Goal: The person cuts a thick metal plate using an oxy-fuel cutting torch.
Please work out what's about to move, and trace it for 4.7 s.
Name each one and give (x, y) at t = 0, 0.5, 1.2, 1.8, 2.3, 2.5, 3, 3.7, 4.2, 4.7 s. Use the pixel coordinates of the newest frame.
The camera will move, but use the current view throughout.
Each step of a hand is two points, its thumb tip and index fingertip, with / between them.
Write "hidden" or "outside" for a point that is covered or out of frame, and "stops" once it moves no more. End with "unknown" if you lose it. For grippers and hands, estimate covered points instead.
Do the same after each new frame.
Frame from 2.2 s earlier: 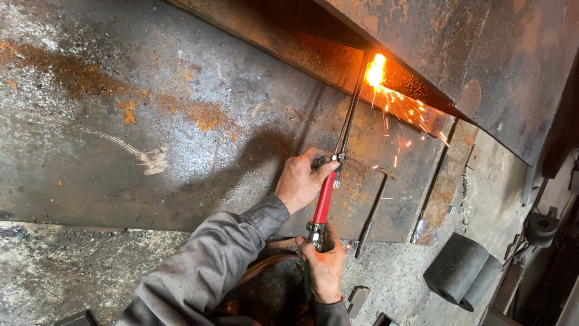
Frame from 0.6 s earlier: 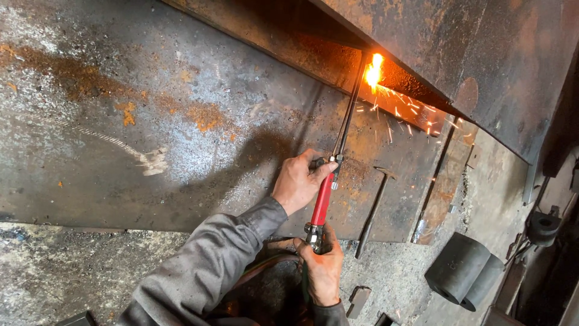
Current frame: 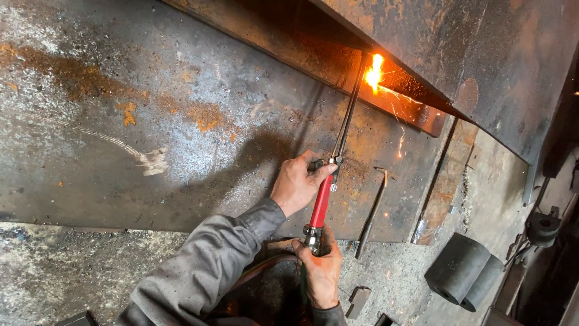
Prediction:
oxy-fuel cutting torch with red handle: (327, 178) (327, 177) (328, 176) (331, 171) (331, 170) (332, 169) (333, 169) (339, 169) stops
left hand: (333, 168)/(320, 159) (333, 166)/(320, 158) (334, 164)/(322, 162) (336, 160)/(325, 159) (336, 160)/(324, 157) (338, 158)/(325, 154) (340, 162)/(328, 155) (348, 159)/(334, 149) (349, 158)/(337, 147) (344, 160)/(338, 145)
right hand: (296, 244)/(309, 223) (296, 242)/(309, 222) (298, 239)/(313, 220) (300, 237)/(315, 218) (302, 236)/(316, 216) (302, 236)/(317, 213) (306, 235)/(322, 213) (309, 232)/(321, 214) stops

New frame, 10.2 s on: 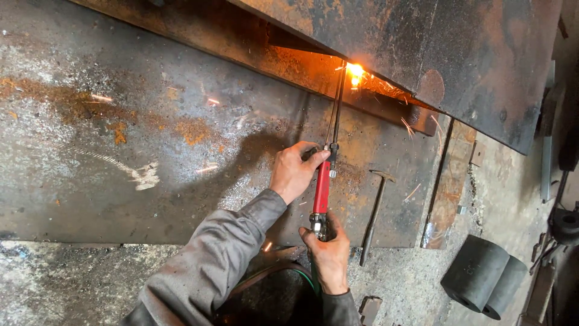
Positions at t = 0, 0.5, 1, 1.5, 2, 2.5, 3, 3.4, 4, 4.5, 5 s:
left hand: (326, 154)/(315, 148) (326, 154)/(316, 151) (326, 155)/(315, 150) (325, 155)/(315, 152) (324, 156)/(314, 153) (320, 157)/(311, 154) (318, 156)/(308, 154) (315, 158)/(307, 158) (315, 157)/(307, 155) (323, 147)/(313, 145) (328, 142)/(314, 145)
right hand: (302, 230)/(320, 210) (302, 233)/(322, 210) (301, 233)/(322, 210) (300, 234)/(320, 212) (299, 235)/(318, 211) (297, 236)/(316, 213) (293, 236)/(311, 213) (292, 237)/(310, 213) (292, 236)/(312, 212) (301, 226)/(317, 207) (306, 220)/(323, 198)

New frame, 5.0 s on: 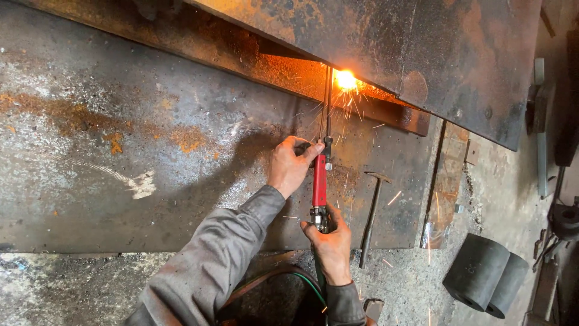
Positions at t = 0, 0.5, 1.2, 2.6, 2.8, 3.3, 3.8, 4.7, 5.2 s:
oxy-fuel cutting torch with red handle: (320, 160) (320, 159) (319, 160) (302, 180) (298, 189) (327, 197) (353, 195) (336, 153) (335, 149)
left hand: (321, 147)/(308, 150) (318, 149)/(304, 148) (314, 150)/(303, 149) (300, 180)/(294, 168) (291, 189)/(287, 178) (318, 192)/(317, 187) (343, 192)/(340, 188) (325, 142)/(322, 138) (327, 136)/(321, 131)
right hand: (303, 224)/(320, 202) (303, 223)/(319, 201) (302, 226)/(318, 202) (290, 253)/(301, 223) (286, 262)/(300, 233) (327, 264)/(341, 233) (360, 258)/(373, 232) (333, 217)/(349, 194) (326, 213)/(345, 190)

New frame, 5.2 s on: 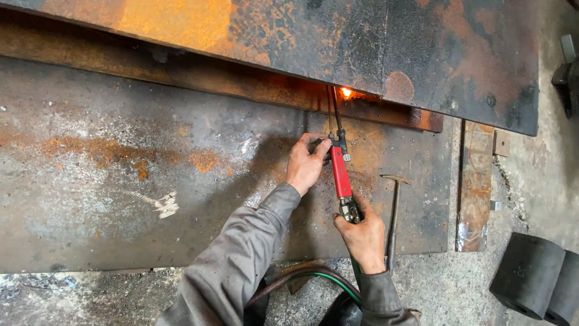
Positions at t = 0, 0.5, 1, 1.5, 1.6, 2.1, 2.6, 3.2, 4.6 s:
left hand: (327, 142)/(323, 139) (323, 148)/(318, 144) (325, 144)/(321, 142) (324, 145)/(319, 142) (325, 144)/(318, 141) (324, 145)/(320, 145) (321, 146)/(316, 145) (323, 157)/(318, 156) (330, 156)/(323, 153)
right hand: (337, 216)/(354, 192) (331, 222)/(348, 199) (331, 217)/(348, 194) (331, 218)/(350, 195) (330, 218)/(346, 194) (330, 218)/(347, 195) (329, 219)/(346, 196) (332, 227)/(348, 203) (337, 226)/(353, 204)

